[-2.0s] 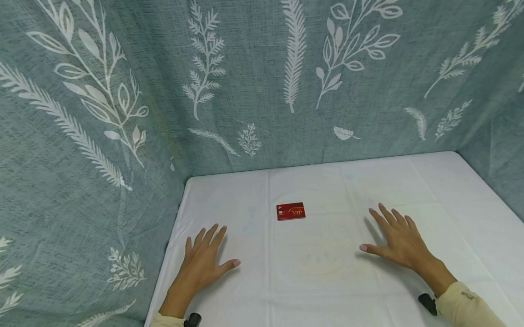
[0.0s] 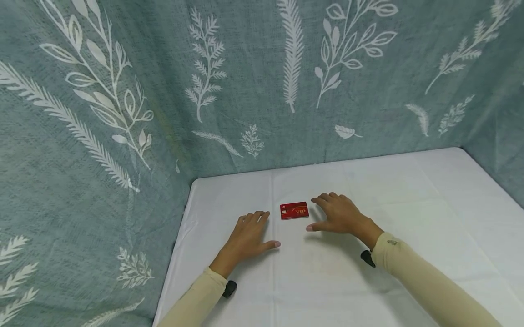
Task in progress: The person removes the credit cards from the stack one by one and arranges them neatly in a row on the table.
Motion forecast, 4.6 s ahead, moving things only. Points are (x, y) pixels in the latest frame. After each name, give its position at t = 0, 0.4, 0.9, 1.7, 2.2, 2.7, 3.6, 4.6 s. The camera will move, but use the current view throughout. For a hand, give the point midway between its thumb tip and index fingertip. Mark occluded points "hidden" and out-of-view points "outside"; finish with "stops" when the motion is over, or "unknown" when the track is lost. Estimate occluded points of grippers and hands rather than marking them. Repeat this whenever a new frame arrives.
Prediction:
left hand: (264, 226) (270, 221) (272, 216) (272, 212) stops
right hand: (298, 213) (294, 210) (290, 209) (286, 210) stops

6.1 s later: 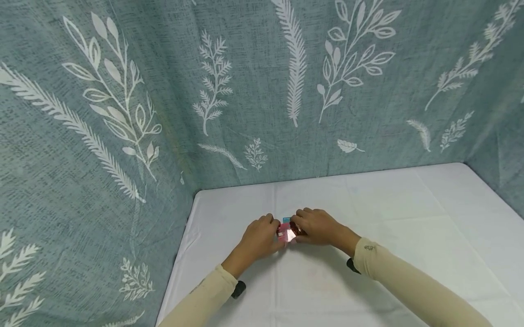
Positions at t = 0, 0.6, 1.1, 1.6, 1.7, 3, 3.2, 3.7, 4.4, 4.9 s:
red VIP card: (290, 232) (289, 237) (288, 243) (289, 246) (289, 246) (283, 252) (282, 253) (279, 255) (277, 258) (273, 259)
left hand: (270, 234) (270, 238) (268, 243) (268, 245) (268, 246) (263, 253) (262, 254) (259, 255) (257, 257) (254, 258)
right hand: (283, 230) (282, 235) (281, 240) (282, 244) (282, 244) (279, 250) (279, 251) (276, 252) (273, 255) (271, 256)

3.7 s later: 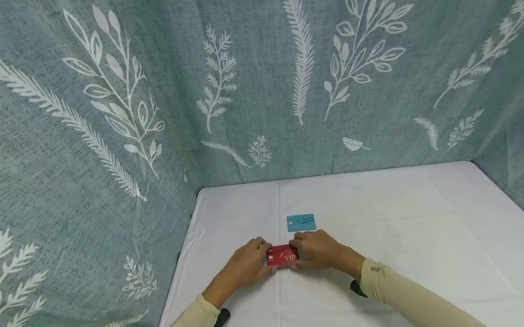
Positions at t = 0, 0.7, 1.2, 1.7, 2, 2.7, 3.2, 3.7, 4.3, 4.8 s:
red VIP card: (282, 255) (280, 258) (277, 259) stops
left hand: (263, 255) (260, 257) (257, 258) (254, 258) stops

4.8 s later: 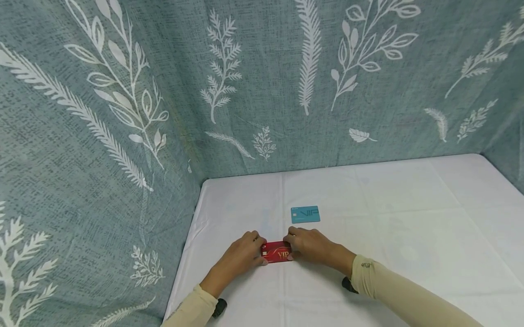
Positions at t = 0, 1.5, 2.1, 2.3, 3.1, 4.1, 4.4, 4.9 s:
left hand: (256, 250) (257, 251) (257, 251) (258, 249) (263, 234) (270, 225) (273, 222) (277, 216)
right hand: (275, 247) (275, 248) (277, 247) (281, 244) (293, 228) (300, 217) stops

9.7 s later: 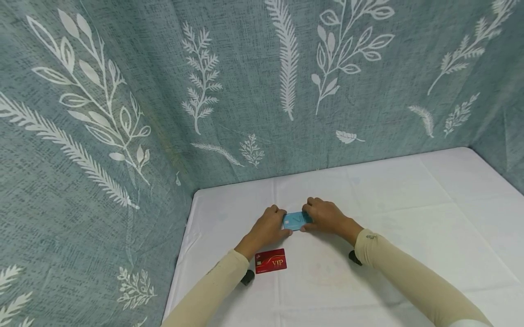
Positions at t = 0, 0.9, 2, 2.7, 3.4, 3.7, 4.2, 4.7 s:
blue VIP card: (297, 221) (297, 223) (297, 227) (299, 231) (302, 236) (303, 239) (304, 245) (302, 249)
left hand: (278, 220) (277, 222) (277, 227) (278, 231) (280, 237) (280, 241) (281, 245) (279, 249)
right hand: (291, 219) (290, 222) (291, 226) (294, 230) (296, 235) (297, 238) (297, 243) (295, 246)

